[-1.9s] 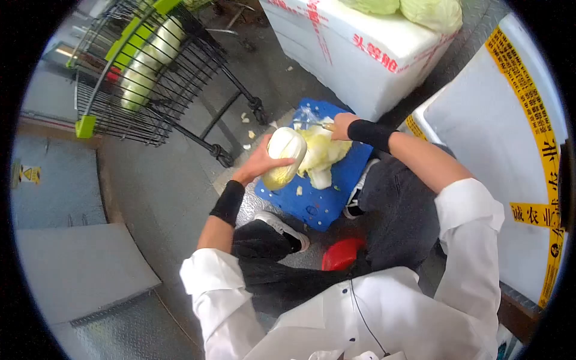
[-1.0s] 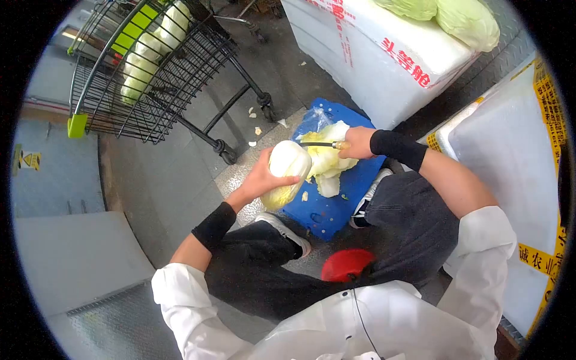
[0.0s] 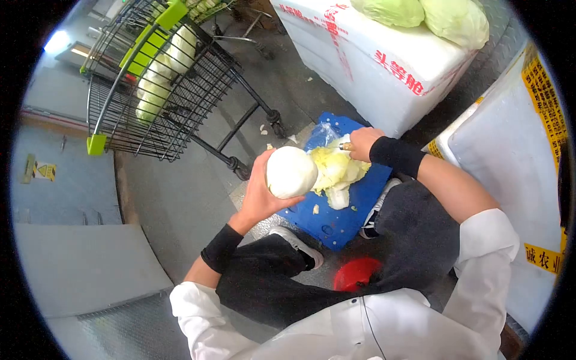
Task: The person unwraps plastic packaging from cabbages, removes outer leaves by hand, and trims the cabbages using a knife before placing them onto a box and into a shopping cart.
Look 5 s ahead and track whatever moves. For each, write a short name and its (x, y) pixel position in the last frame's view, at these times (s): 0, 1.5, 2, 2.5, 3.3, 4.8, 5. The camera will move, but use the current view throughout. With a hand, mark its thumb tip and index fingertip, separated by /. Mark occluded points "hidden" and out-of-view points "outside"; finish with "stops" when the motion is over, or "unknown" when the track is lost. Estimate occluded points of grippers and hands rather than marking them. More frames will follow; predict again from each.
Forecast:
trimmed napa cabbage: (291, 173) (275, 183) (289, 198) (298, 170) hidden hidden hidden
knife with wooden handle: (344, 146) (387, 33) (408, 41) stops
left hand: (303, 199)/(274, 149) (280, 180)/(271, 159) (293, 199)/(290, 167) (278, 166)/(291, 150) (311, 187)/(324, 176) (328, 204)/(327, 189) (323, 202)/(319, 179)
right hand: (356, 154)/(361, 148) (414, 44)/(412, 30) (432, 47)/(430, 33) (317, 197)/(338, 151) unknown

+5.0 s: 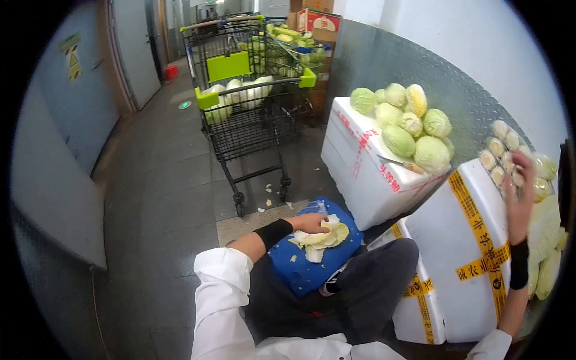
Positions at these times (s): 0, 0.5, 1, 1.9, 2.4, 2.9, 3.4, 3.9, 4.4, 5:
pale yellow napa cabbage: (235, 93) (235, 93) (235, 93) (236, 73) (282, 115) (308, 220) (309, 185) (321, 204) (318, 210) (302, 211)
clear plastic wrap: hidden (236, 91) (236, 91) (236, 72) (282, 112) (309, 219) (309, 184) (324, 199) (324, 202) (307, 205)
left hand: (329, 232)/(326, 222) (317, 245)/(319, 235) (229, 76)/(228, 66) (226, 79)/(221, 81) (232, 78)/(229, 83) (236, 92)/(230, 78) (306, 177)/(304, 177) (325, 215)/(318, 189) (320, 218)/(319, 195) (304, 227)/(301, 196)
right hand: (508, 176)/(513, 157) (299, 91)/(299, 83) (271, 77)/(273, 76) (235, 67)/(241, 76) (314, 108)/(291, 109) (313, 223)/(314, 213) (314, 203)/(322, 184) (337, 185)/(330, 182) (339, 183)/(339, 183) (323, 192)/(326, 194)

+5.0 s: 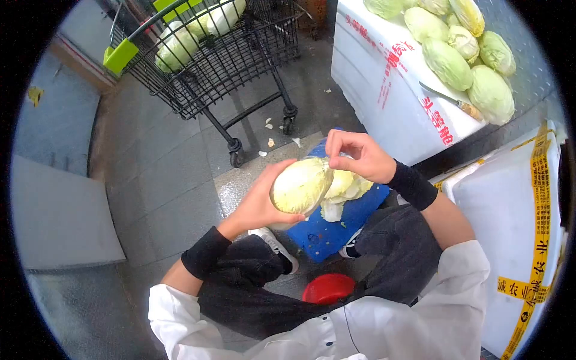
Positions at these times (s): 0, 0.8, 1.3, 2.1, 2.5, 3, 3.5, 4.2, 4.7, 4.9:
pale yellow napa cabbage: (300, 187) (300, 187) (326, 204) (326, 193) (323, 202) (331, 203) (326, 201) (317, 200) (310, 201) (309, 202)
clear plastic wrap: (305, 184) (304, 187) (330, 201) (328, 191) (326, 197) (335, 202) (325, 210) (323, 213) (318, 209) (317, 209)
left hand: (302, 218)/(295, 163) (307, 205)/(294, 160) (330, 207)/(329, 181) (317, 198)/(310, 194) (316, 199)/(311, 200) (329, 212)/(319, 213) (328, 217)/(317, 214) (318, 206)/(303, 198) (299, 199)/(306, 199) (300, 199)/(310, 199)
right hand: (329, 167)/(335, 166) (338, 181)/(340, 176) (342, 181)/(343, 178) (335, 181)/(336, 181) (347, 172)/(346, 170) (341, 182)/(344, 177) (322, 216)/(330, 226) (320, 210)/(320, 215) (321, 198)/(320, 204) (315, 200)/(313, 205)

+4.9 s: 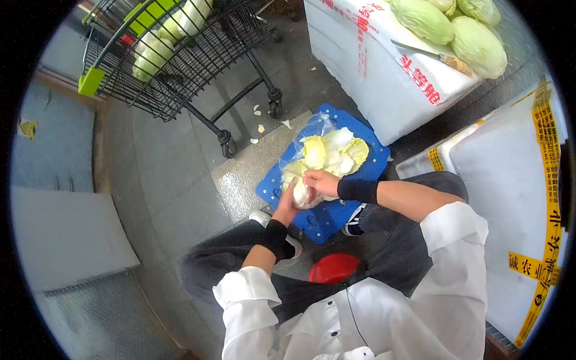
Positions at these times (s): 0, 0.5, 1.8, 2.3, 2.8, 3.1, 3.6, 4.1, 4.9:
pale yellow napa cabbage: (300, 183) (275, 153) (264, 155) (283, 152) (266, 153) (264, 154) (306, 155) (294, 164) (293, 160)
clear plastic wrap: (307, 189) (299, 134) (297, 146) (318, 167) (330, 158) (320, 126) (340, 131) stops
left hand: (292, 180)/(303, 180) (256, 161)/(273, 151) (243, 171)/(260, 155) (263, 166)/(279, 155) (248, 166)/(266, 154) (257, 170)/(264, 160) (323, 182)/(285, 155) (311, 177)/(283, 158) (311, 177)/(277, 154)
right hand: (304, 180)/(304, 185) (322, 119)/(323, 130) (307, 118)/(300, 115) (300, 130)/(306, 144) (313, 126)/(324, 133) (335, 138)/(344, 130) (298, 152)/(308, 125) (303, 153)/(304, 133) (303, 154)/(303, 135)

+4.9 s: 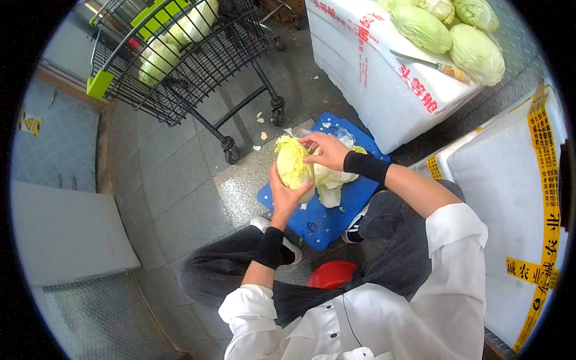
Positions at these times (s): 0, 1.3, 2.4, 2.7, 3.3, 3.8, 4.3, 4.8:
pale yellow napa cabbage: (294, 167) (267, 164) (256, 171) (274, 172) (287, 167) (256, 167) (273, 172) (294, 168)
outer cabbage leaf: hidden (312, 161) (309, 168) (320, 178) (320, 178) (320, 178) hidden hidden
outer cabbage leaf: hidden hidden hidden hidden (308, 163) (306, 186) (316, 175) (327, 187)
left hand: (311, 183)/(279, 161) (279, 169)/(256, 160) (233, 179)/(267, 159) (243, 175)/(277, 157) (270, 172)/(282, 166) (235, 172)/(255, 156) (244, 172)/(281, 156) (265, 168)/(287, 160)
right hand: (304, 161)/(305, 143) (325, 143)/(324, 133) (330, 165)/(325, 157) (309, 148)/(313, 128) (302, 150)/(302, 136) (317, 183)/(317, 179) (315, 160)/(324, 136) (296, 157)/(293, 137)

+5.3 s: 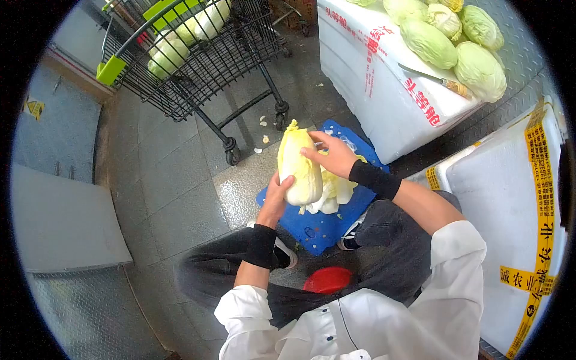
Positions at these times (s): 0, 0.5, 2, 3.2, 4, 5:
pale yellow napa cabbage: (299, 166) (295, 161) (294, 167) (290, 176) (307, 172) (267, 171)
outer cabbage leaf: hidden (334, 150) (314, 170) (326, 181) (338, 190) (338, 190)
outer cabbage leaf: hidden hidden hidden hidden (322, 154) (310, 167)
left hand: (293, 176)/(293, 164) (298, 173)/(287, 159) (290, 175)/(289, 165) (265, 175)/(299, 167) (286, 168)/(299, 163) (250, 173)/(268, 161)
right hand: (304, 153)/(308, 137) (320, 142)/(326, 136) (302, 162)/(315, 144) (322, 176)/(329, 157) (309, 139)/(319, 147) (314, 146)/(319, 147)

